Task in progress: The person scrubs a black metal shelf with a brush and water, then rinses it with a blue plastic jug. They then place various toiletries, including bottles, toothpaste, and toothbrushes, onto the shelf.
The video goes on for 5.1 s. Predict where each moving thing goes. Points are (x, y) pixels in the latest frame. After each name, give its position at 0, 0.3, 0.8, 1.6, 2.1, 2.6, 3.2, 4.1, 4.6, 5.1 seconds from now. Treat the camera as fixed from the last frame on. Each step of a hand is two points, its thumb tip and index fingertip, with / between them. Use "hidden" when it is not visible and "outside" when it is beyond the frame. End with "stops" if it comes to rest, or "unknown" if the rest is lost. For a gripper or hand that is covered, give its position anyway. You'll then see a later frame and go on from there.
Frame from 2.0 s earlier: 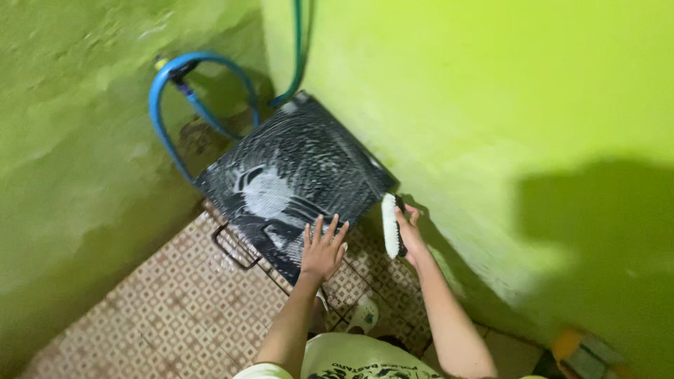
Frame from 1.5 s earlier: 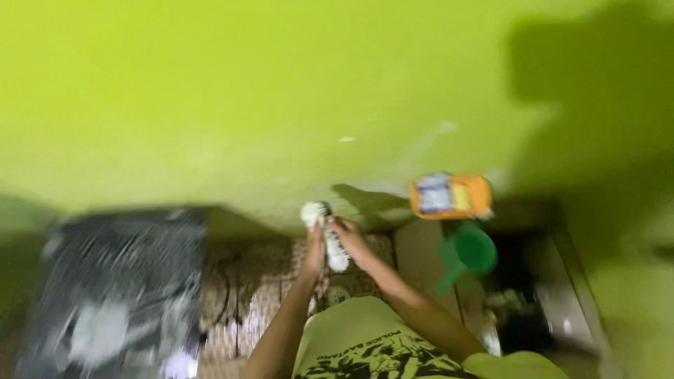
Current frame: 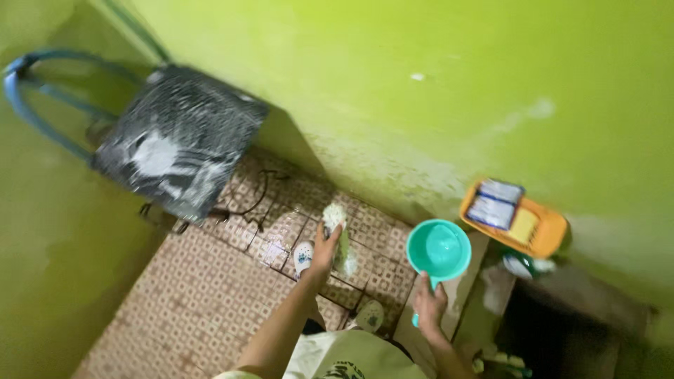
black scrub brush with white bristles: (338, 240) (296, 204) (212, 164) (172, 128) (171, 139) (167, 145) (207, 139) (355, 159) (448, 250) (451, 254)
turquoise plastic water jug with handle: (438, 251) (330, 171) (147, 78) (86, 43) (75, 58) (76, 83) (174, 82) (480, 163) (573, 363) (532, 348)
left hand: (339, 226)/(322, 221) (293, 188)/(281, 184) (203, 148)/(189, 159) (148, 105)/(157, 119) (156, 126)/(155, 145) (155, 132)/(153, 148) (211, 133)/(192, 132) (372, 162)/(359, 148) (456, 265)/(456, 240) (466, 268)/(454, 246)
right hand: (424, 274)/(422, 276) (325, 204)/(327, 210) (188, 126)/(193, 133) (153, 85)/(173, 84) (148, 99)/(169, 96) (156, 121)/(171, 115) (224, 128)/(232, 123) (468, 228)/(465, 226) (559, 363)/(557, 372) (519, 359)/(515, 370)

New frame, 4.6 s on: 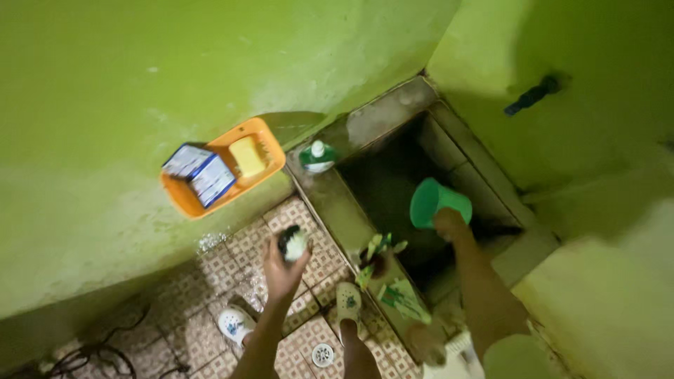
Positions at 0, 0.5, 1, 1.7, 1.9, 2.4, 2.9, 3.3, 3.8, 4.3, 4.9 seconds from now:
black scrub brush with white bristles: (293, 245) (306, 236) (302, 227) outside outside outside outside outside outside outside outside
turquoise plastic water jug with handle: (439, 205) (421, 221) (424, 164) (153, 282) (85, 353) outside outside outside outside outside outside
left hand: (309, 248)/(290, 231) (324, 236)/(302, 229) (322, 228)/(298, 214) (43, 336)/(33, 338) (12, 369)/outside outside outside outside outside outside outside
right hand: (438, 211)/(443, 216) (424, 231)/(430, 240) (439, 199)/(442, 212) (220, 309)/(234, 309) (141, 362)/(156, 356) outside outside/(7, 371) outside outside outside outside

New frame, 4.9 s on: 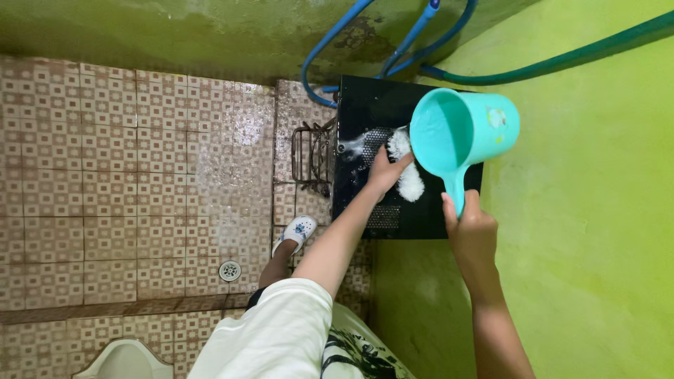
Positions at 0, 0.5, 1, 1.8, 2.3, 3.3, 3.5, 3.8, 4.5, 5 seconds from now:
black scrub brush with white bristles: (404, 165) (405, 159) (329, 139) (318, 153) (363, 135) stops
turquoise plastic water jug with handle: (462, 130) (476, 120) (481, 115) (471, 174) (496, 255) outside outside outside outside outside
left hand: (415, 153)/(381, 143) (412, 150)/(378, 134) (335, 122)/(319, 120) (321, 137)/(304, 126) (449, 199)/(452, 188) outside outside outside outside outside
right hand: (445, 197)/(461, 207) (445, 197)/(462, 211) (441, 192)/(457, 208) (423, 231)/(428, 237) (445, 300)/(454, 294) outside outside outside outside outside

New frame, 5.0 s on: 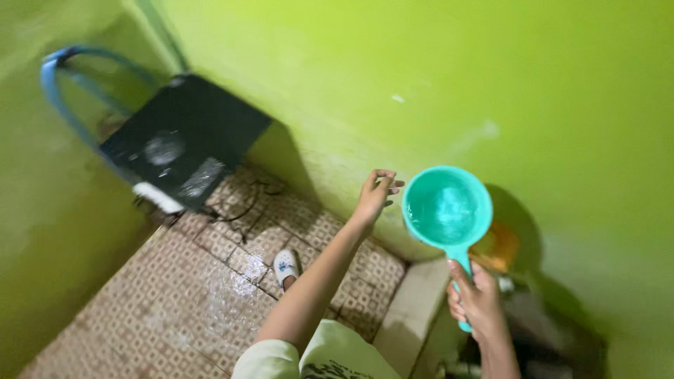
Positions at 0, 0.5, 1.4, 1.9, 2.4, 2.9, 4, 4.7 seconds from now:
turquoise plastic water jug with handle: (447, 207) (283, 173) (224, 155) (212, 151) (196, 142) (187, 135) (156, 102) (81, 65)
left hand: (389, 175)/(392, 174) (259, 173)/(260, 171) (226, 187)/(210, 173) (230, 185)/(221, 175) (217, 180)/(202, 172) (189, 172)/(167, 166) (120, 134)/(121, 128) (90, 88)/(75, 50)
right hand: (452, 262)/(449, 270) (307, 204)/(319, 210) (253, 173)/(263, 168) (236, 168)/(247, 161) (220, 162)/(231, 156) (211, 156)/(222, 151) (191, 128)/(202, 134) (207, 146)/(201, 145)

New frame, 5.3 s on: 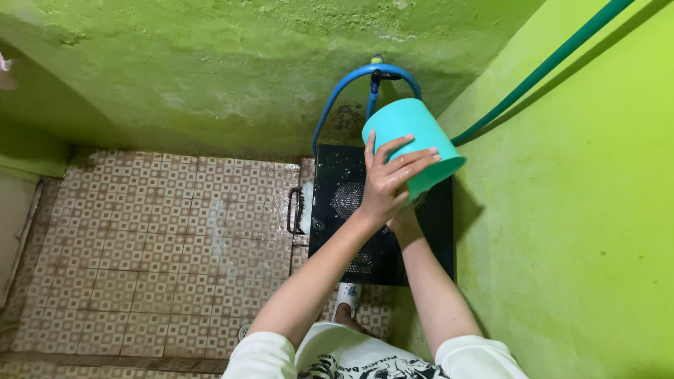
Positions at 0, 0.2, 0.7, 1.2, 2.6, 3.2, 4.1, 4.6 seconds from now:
turquoise plastic water jug with handle: (412, 145) (415, 143) (404, 133) (432, 181) outside outside outside outside
left hand: (410, 173)/(435, 158) (420, 176)/(440, 165) (411, 167)/(428, 160) (433, 209)/(452, 212) outside outside outside outside
right hand: (404, 177)/(388, 159) (397, 183)/(386, 167) (380, 199)/(396, 176) (434, 207)/(416, 194) outside/(160, 365) outside outside outside

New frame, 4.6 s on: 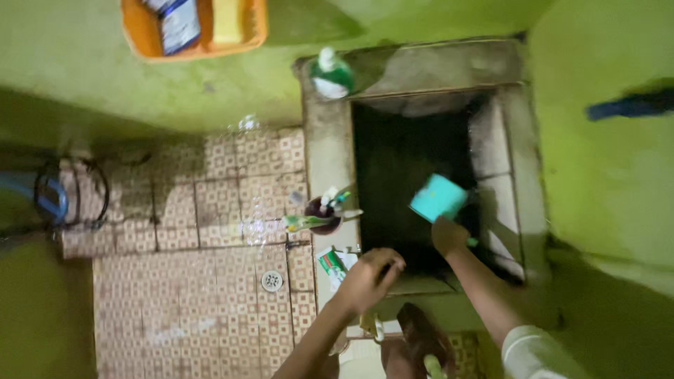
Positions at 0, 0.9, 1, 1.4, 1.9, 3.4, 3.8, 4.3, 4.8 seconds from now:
turquoise plastic water jug with handle: (438, 200) (386, 181) (324, 178) (33, 242) outside outside outside outside outside
left hand: (398, 267)/(399, 263) (261, 318)/(259, 309) (201, 317)/(202, 306) (122, 302)/(133, 296) (41, 263)/(56, 259) outside outside outside outside
right hand: (438, 225)/(441, 228) (419, 225)/(424, 230) (366, 227)/(373, 230) (88, 287)/(118, 287) (7, 233)/(36, 232) outside outside outside outside

